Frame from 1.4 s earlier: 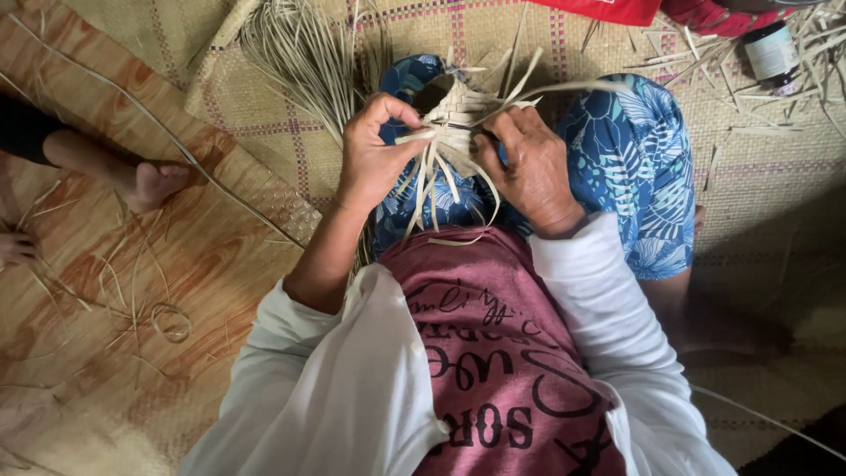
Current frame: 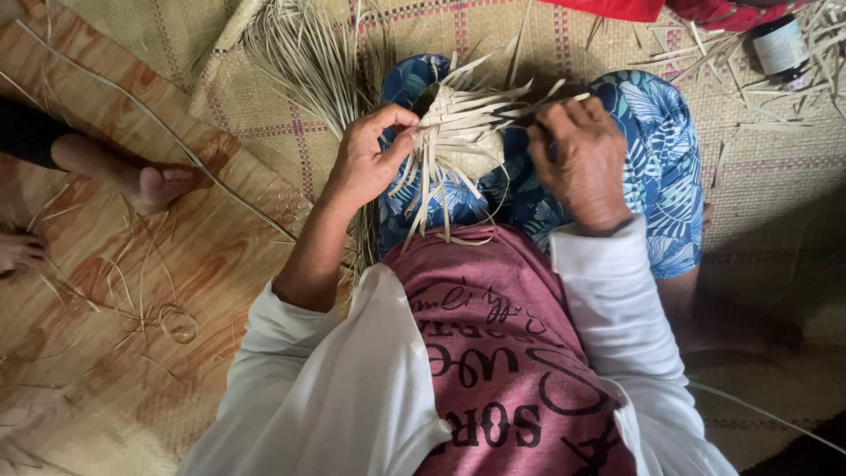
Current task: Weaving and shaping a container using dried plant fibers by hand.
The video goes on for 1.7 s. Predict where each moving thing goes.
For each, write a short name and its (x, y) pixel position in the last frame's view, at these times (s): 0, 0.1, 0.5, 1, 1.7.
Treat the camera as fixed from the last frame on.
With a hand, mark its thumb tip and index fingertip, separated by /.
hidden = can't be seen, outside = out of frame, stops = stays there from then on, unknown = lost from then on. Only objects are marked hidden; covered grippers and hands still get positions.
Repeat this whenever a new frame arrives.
thin dark weaving tool: (526, 124) (544, 122) (599, 118) (614, 136) (688, 124)
left hand: (415, 132)/(423, 127) (418, 135)/(423, 129) (421, 132)/(422, 129) (446, 136)/(435, 132) (437, 128)/(429, 137)
right hand: (530, 126)/(539, 120) (544, 124)/(554, 118) (592, 125)/(607, 117) (606, 141)/(614, 134) (703, 117)/(710, 113)

